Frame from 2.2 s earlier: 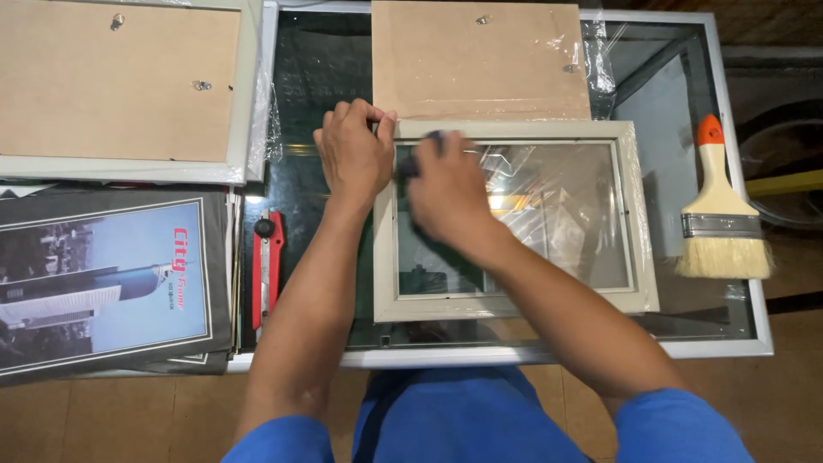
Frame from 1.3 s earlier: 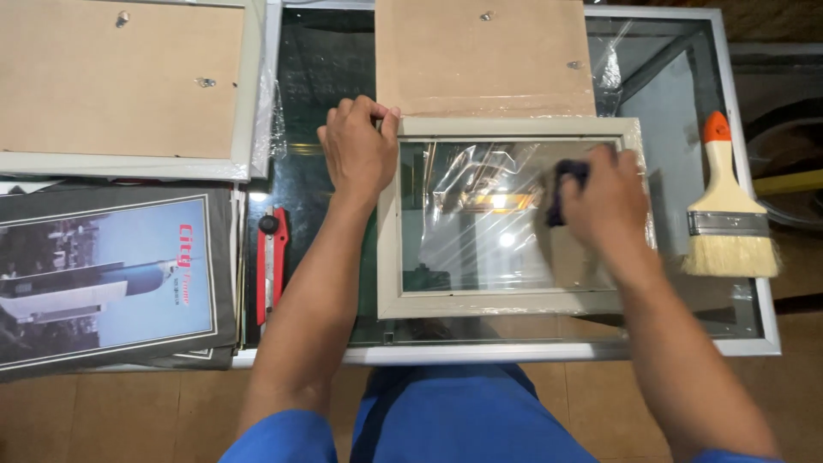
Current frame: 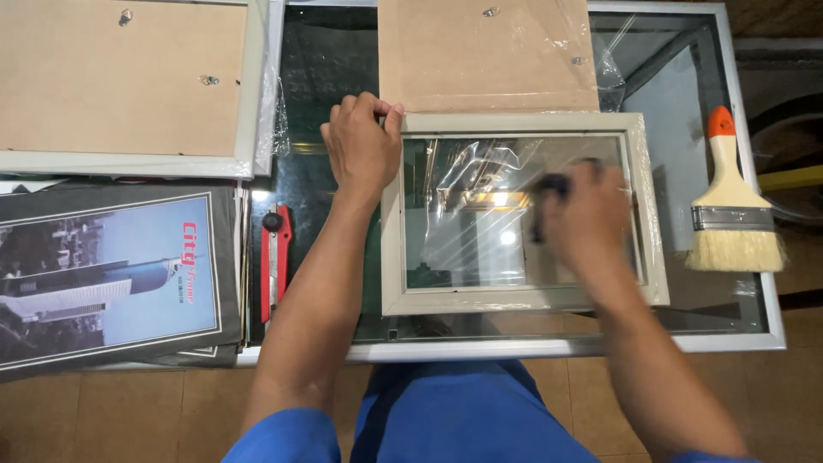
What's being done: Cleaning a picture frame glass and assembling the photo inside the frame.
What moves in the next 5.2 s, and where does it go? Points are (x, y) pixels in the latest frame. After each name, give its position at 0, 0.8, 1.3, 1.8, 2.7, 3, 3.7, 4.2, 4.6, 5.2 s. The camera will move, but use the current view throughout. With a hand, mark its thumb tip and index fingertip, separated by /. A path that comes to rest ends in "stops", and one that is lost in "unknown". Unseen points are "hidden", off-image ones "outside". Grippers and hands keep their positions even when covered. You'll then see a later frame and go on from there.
dark navy cleaning cloth: (553, 197) (425, 187) (503, 166) (434, 264) (588, 193) (590, 195) (594, 195) (598, 187) (584, 197) (456, 208)
right hand: (550, 197)/(570, 184) (418, 215)/(426, 191) (499, 189)/(507, 168) (448, 289)/(435, 267) (572, 207)/(569, 171) (573, 206)/(572, 170) (586, 222)/(613, 158) (592, 206)/(610, 162) (578, 217)/(586, 172) (459, 228)/(467, 190)

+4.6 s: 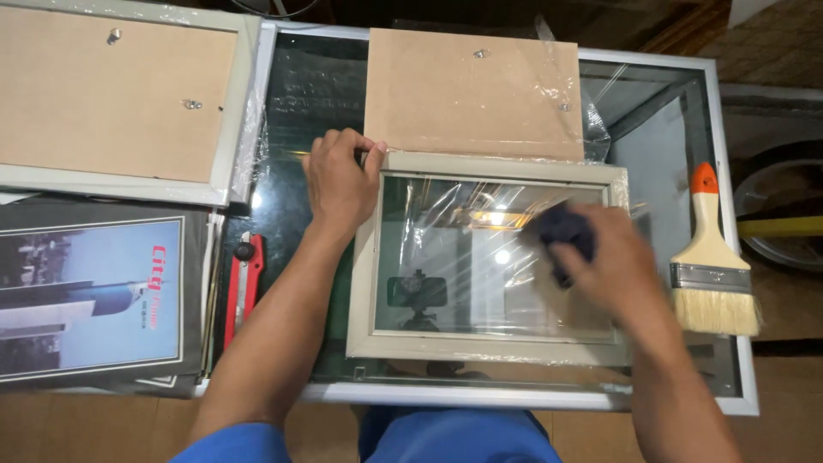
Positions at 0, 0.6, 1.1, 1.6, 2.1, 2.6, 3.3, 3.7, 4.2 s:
dark navy cleaning cloth: (563, 238) (434, 241) (391, 200) (512, 209) (556, 214) (418, 200) (432, 190) (490, 206) (548, 201)
right hand: (556, 257)/(566, 213) (435, 262)/(447, 223) (391, 221)/(412, 192) (511, 218)/(538, 198) (555, 221)/(585, 199) (418, 217)/(437, 190) (432, 210)/(449, 185) (488, 221)/(507, 195) (542, 210)/(568, 184)

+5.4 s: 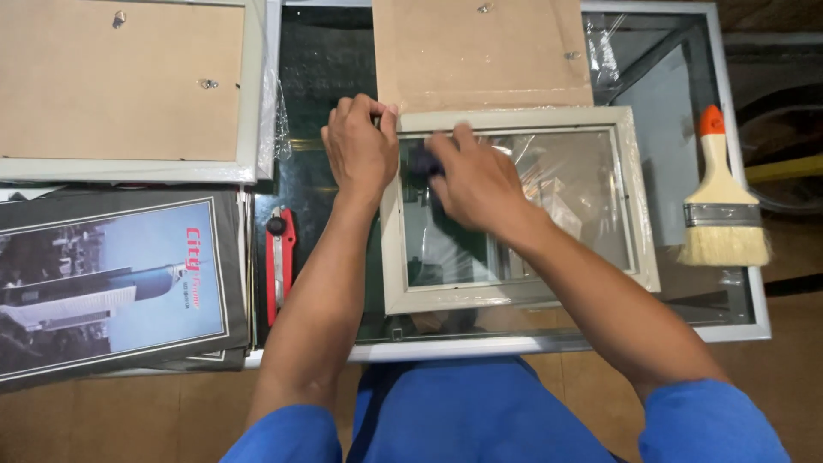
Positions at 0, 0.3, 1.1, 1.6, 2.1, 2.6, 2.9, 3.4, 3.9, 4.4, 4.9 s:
dark navy cleaning cloth: (424, 163) (421, 259) (531, 208) (474, 170) (484, 151) (448, 161) (498, 152) (469, 175) (588, 170) (432, 161) (533, 157)
left hand: (394, 109)/(382, 115) (390, 109)/(379, 116) (535, 202)/(540, 154) (489, 169)/(459, 135) (488, 158)/(458, 135) (437, 163)/(419, 145) (506, 174)/(474, 156) (456, 177)/(436, 165) (566, 171)/(560, 168) (439, 175)/(407, 162) (508, 179)/(504, 153)
right hand: (436, 183)/(433, 152) (436, 284)/(420, 246) (535, 211)/(530, 172) (591, 151)/(600, 113) (614, 161)/(609, 123) (608, 141)/(613, 114) (606, 134)/(610, 119) (605, 136)/(610, 117) (604, 137)/(609, 120) stops

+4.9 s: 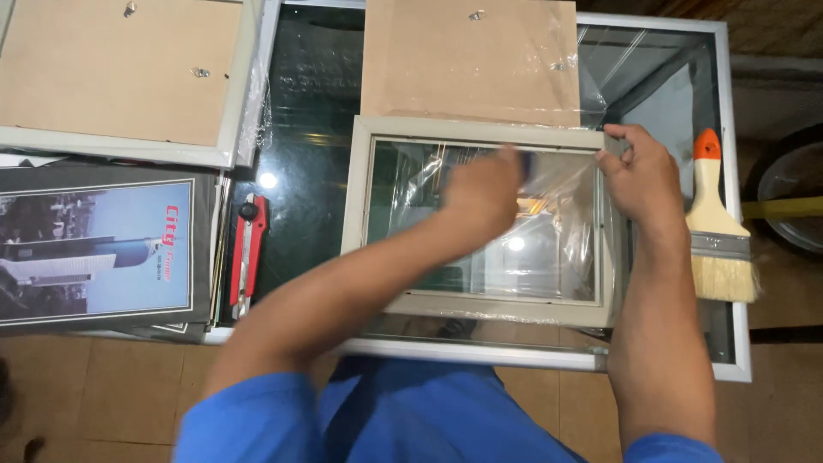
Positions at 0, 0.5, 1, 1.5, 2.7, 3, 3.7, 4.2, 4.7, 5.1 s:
dark navy cleaning cloth: (523, 168) (547, 170) (414, 174) (597, 222) (416, 253) (580, 253) (554, 203) (400, 159) (560, 171) (469, 152)
left hand: (496, 189)/(494, 162) (523, 187)/(521, 163) (401, 196)/(387, 178) (568, 239)/(568, 217) (392, 246)/(422, 236) (558, 246)/(575, 235) (524, 216)/(528, 192) (386, 174)/(373, 164) (536, 191)/(532, 150) (450, 170)/(440, 155)

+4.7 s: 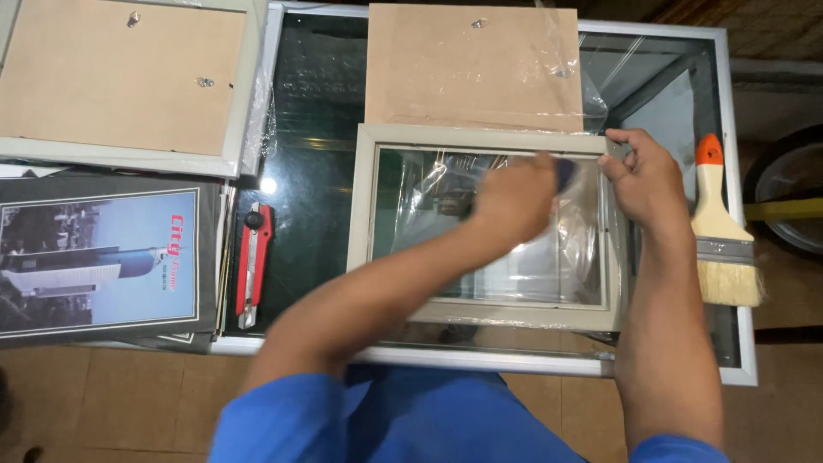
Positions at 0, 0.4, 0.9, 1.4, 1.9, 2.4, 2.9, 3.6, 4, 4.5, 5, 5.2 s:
dark navy cleaning cloth: (562, 175) (471, 158) (602, 170) (605, 172) (615, 175) (558, 283) (399, 275) (552, 291) (413, 269) (579, 270) (440, 264) (558, 269)
left hand: (539, 196)/(534, 154) (453, 176)/(442, 161) (577, 173)/(577, 177) (577, 166)/(582, 147) (593, 172)/(591, 163) (537, 273)/(546, 261) (385, 257)/(402, 253) (549, 282)/(560, 273) (398, 255)/(424, 248) (568, 258)/(584, 249) (436, 250)/(446, 243) (552, 261)/(565, 246)

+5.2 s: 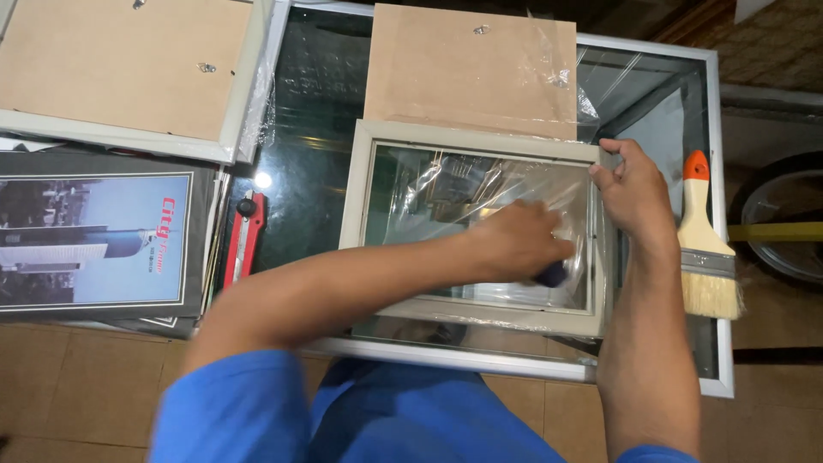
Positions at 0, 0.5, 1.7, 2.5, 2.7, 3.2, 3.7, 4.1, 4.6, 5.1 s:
dark navy cleaning cloth: (550, 270) (427, 267) (519, 203) (464, 165) (564, 172) (414, 163) (602, 190) (418, 168) (600, 184) (437, 165)
left hand: (545, 262)/(558, 248) (418, 255)/(437, 249) (497, 205)/(498, 190) (450, 184)/(435, 166) (539, 182)/(536, 170) (395, 177)/(386, 167) (570, 191)/(571, 180) (393, 177)/(394, 174) (566, 188)/(566, 178) (415, 176)/(411, 172)

